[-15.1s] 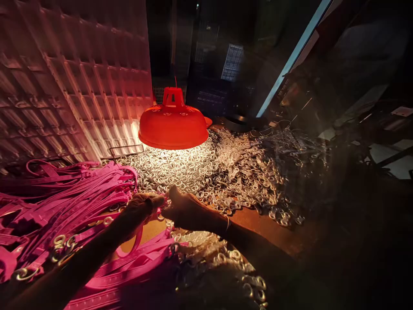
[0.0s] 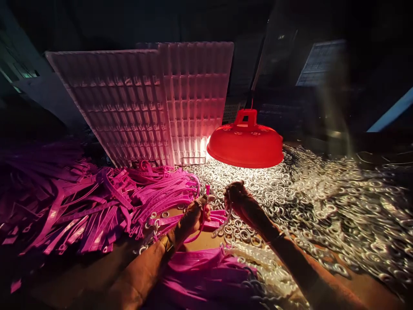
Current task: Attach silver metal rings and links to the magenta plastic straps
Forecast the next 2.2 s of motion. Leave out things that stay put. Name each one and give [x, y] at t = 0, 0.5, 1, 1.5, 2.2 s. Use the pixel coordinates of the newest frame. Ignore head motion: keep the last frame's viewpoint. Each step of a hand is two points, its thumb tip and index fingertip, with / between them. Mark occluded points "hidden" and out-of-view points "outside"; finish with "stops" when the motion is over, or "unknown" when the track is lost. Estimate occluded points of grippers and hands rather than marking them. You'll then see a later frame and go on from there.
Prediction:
magenta plastic strap: [197, 232] [208, 240] [210, 246] [209, 248] [174, 268]
silver link with ring: [224, 224] [228, 203] [227, 206] [223, 209] hidden
right hand: [229, 188]/[230, 192] [226, 199]/[225, 203] [226, 204]/[221, 202] [222, 203]/[226, 210] outside

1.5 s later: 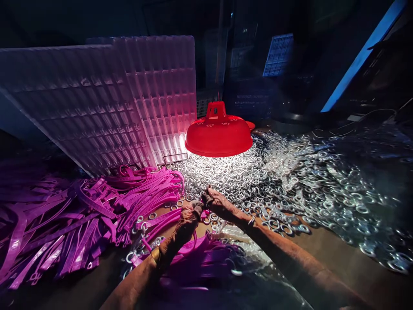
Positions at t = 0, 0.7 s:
magenta plastic strap: [194, 239] [158, 265]
left hand: [207, 202]/[204, 210] [224, 287]/[216, 300]
right hand: [202, 194]/[207, 200] [223, 300]/[225, 290]

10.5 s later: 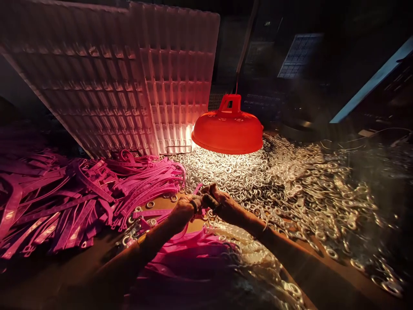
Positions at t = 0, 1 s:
magenta plastic strap: [183, 232] [158, 263]
left hand: [208, 198]/[198, 207] [223, 281]/[211, 306]
right hand: [204, 198]/[205, 200] [218, 299]/[215, 301]

